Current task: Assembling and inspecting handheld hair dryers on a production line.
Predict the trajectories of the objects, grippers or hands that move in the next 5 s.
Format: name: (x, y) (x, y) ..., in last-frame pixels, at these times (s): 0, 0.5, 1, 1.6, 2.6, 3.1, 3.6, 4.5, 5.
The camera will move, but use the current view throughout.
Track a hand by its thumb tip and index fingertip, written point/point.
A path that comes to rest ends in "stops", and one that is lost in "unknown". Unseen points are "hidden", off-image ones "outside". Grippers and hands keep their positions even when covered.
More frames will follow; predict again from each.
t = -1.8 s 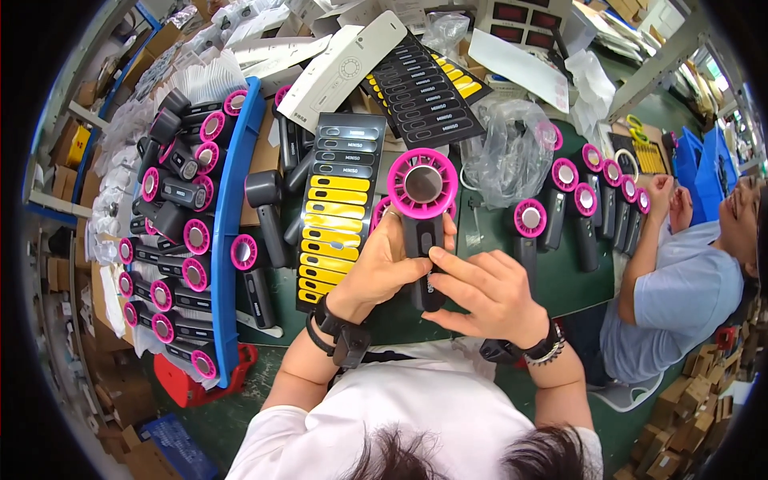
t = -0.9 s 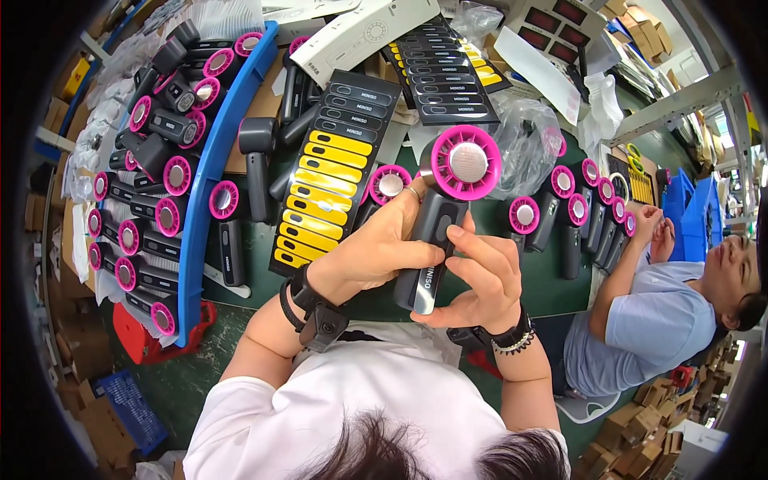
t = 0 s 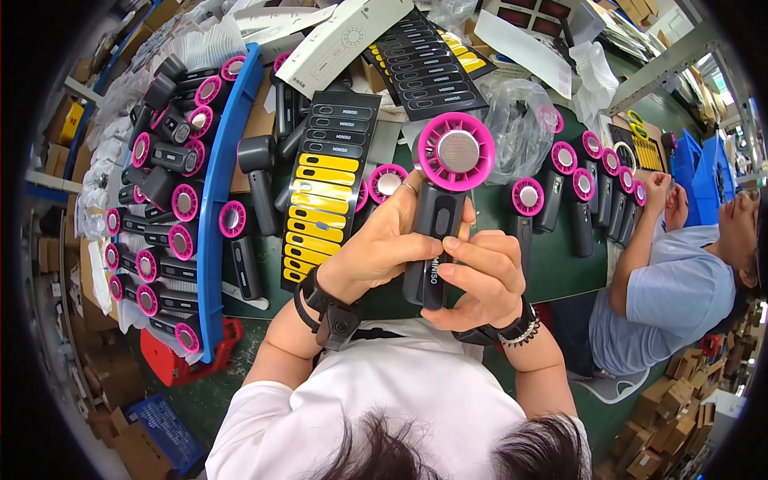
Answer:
black handheld dryer with pink ring head: (444, 200) (431, 181) (431, 181) (432, 188) (429, 192) (431, 186) (431, 179) stops
left hand: (441, 249)/(457, 172) (439, 222)/(448, 166) (441, 211)/(444, 164) (439, 208)/(441, 168) (436, 208)/(441, 176) (439, 212)/(443, 175) (431, 221)/(442, 162) (431, 225)/(443, 155) (406, 191)/(442, 158)
right hand: (419, 300)/(443, 267) (420, 284)/(423, 275) (422, 277)/(425, 270) (423, 278)/(423, 272) (420, 281)/(422, 274) (424, 273)/(425, 267) (427, 268)/(429, 260) (432, 264)/(429, 259) (438, 254)/(427, 215)

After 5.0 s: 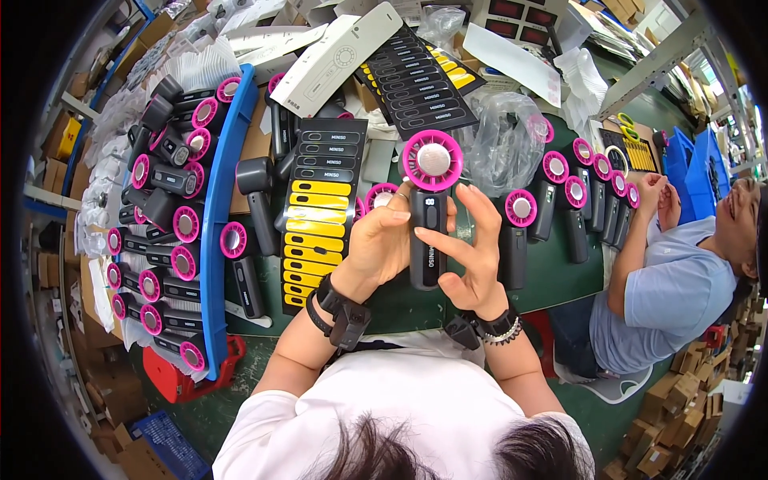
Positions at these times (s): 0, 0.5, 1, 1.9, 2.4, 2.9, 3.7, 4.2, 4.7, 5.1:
black handheld dryer with pink ring head: (430, 200) (426, 196) (421, 195) (415, 192) (411, 189) (409, 190) (408, 203) (410, 181) (409, 185) (408, 188)
left hand: (404, 215)/(437, 181) (399, 197)/(432, 176) (432, 218)/(434, 178) (428, 217)/(428, 178) (424, 213)/(425, 174) (415, 195)/(427, 178) (416, 208)/(427, 193) (426, 206)/(431, 179) unknown
right hand: (435, 273)/(424, 237) (450, 300)/(426, 281) (482, 258)/(464, 255) (453, 270)/(449, 262) (451, 270)/(447, 262) (452, 270)/(449, 262) (456, 282)/(453, 276) unknown

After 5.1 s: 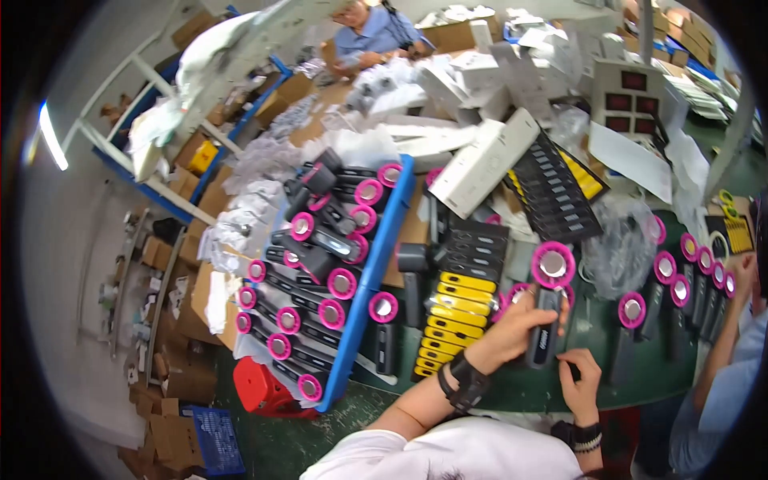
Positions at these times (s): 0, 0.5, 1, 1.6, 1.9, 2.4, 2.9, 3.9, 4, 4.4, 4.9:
black handheld dryer with pink ring head: (548, 296) (553, 312) (569, 327) (571, 327) (569, 328) (570, 328) (567, 330) (578, 351) (578, 350) (576, 345) (585, 357)
left hand: (555, 316)/(562, 297) (560, 318)/(564, 300) (575, 330)/(569, 298) (577, 333)/(570, 297) (575, 334)/(568, 295) (576, 333)/(569, 297) (576, 334)/(570, 300) (573, 368)/(584, 329) (572, 369)/(584, 329) (569, 367)/(581, 323) (578, 372)/(590, 333)
right hand: (566, 365)/(565, 361) (571, 369)/(579, 350) (576, 331)/(608, 293) (569, 336)/(602, 297) (570, 333)/(599, 296) (572, 334)/(598, 297) (570, 335)/(598, 296) (592, 345)/(606, 316) (592, 344)/(607, 314) (594, 338)/(605, 311) (601, 344)/(610, 318)

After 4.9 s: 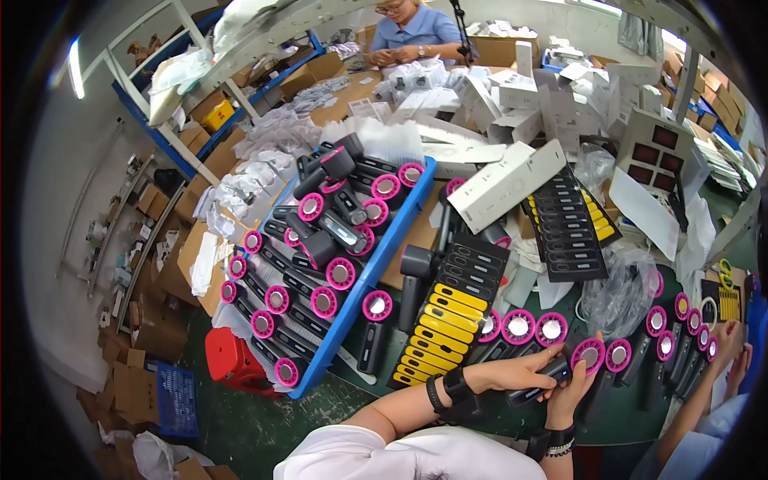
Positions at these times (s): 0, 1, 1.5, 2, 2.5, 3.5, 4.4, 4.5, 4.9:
black handheld dryer with pink ring head: (563, 368) (566, 331) (566, 332) (566, 327) (566, 329) (563, 331) (559, 340) stops
left hand: (555, 383)/(571, 345) (563, 345)/(571, 315) (563, 346)/(573, 315) stops
right hand: (581, 358)/(592, 333) (581, 321)/(592, 298) (582, 322)/(593, 298) (580, 325)/(593, 295) (565, 331)/(600, 293) (560, 337)/(600, 295) (562, 344)/(593, 300) (564, 345)/(592, 301) (565, 351)/(591, 307)

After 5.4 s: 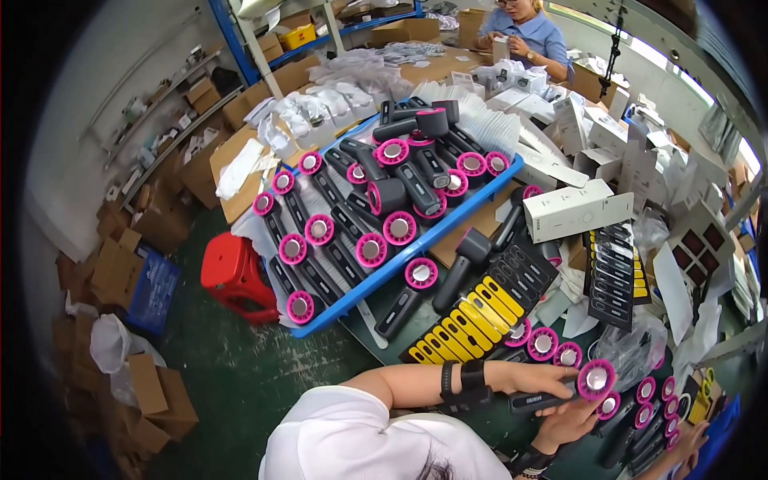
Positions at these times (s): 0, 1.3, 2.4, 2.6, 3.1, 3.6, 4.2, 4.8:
black handheld dryer with pink ring head: (569, 389) (477, 275) (637, 278) (634, 275) (634, 271) (631, 272) (632, 263) (633, 261)
left hand: (569, 396)/(586, 381) (490, 287)/(490, 245) (638, 292)/(634, 249) (636, 290)/(633, 245) (634, 287)/(632, 245) (634, 290)/(634, 254) (630, 284)/(632, 237) (631, 280)/(630, 237)
right hand: (597, 408)/(609, 378) (603, 393)/(603, 369) (651, 279)/(665, 253) (647, 279)/(661, 251) (645, 279)/(659, 250) (642, 281)/(656, 254) (635, 271)/(654, 242) (636, 269)/(656, 239)

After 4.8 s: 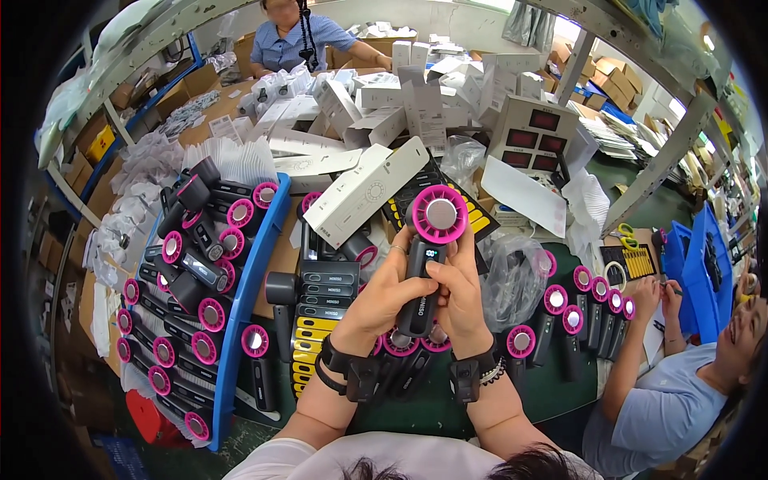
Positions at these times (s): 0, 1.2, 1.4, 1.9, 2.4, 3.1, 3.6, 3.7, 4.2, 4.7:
black handheld dryer with pink ring head: (431, 252) (423, 278) (428, 305) (439, 318) (415, 313) (405, 300) (412, 257) (415, 255) stops
left hand: (436, 280)/(419, 221) (421, 307)/(403, 246) (431, 336)/(410, 264) (440, 366)/(426, 278) (420, 348)/(404, 266) (415, 327)/(411, 261) (417, 280)/(409, 226) (421, 279)/(412, 225) stops
right hand: (433, 267)/(455, 202) (414, 302)/(431, 237) (434, 321)/(448, 260) (466, 336)/(467, 280) (433, 358)/(439, 280) (419, 354)/(436, 269) (441, 277)/(457, 210) (443, 275)/(457, 208) (438, 274)/(454, 207) (440, 267)/(460, 202)

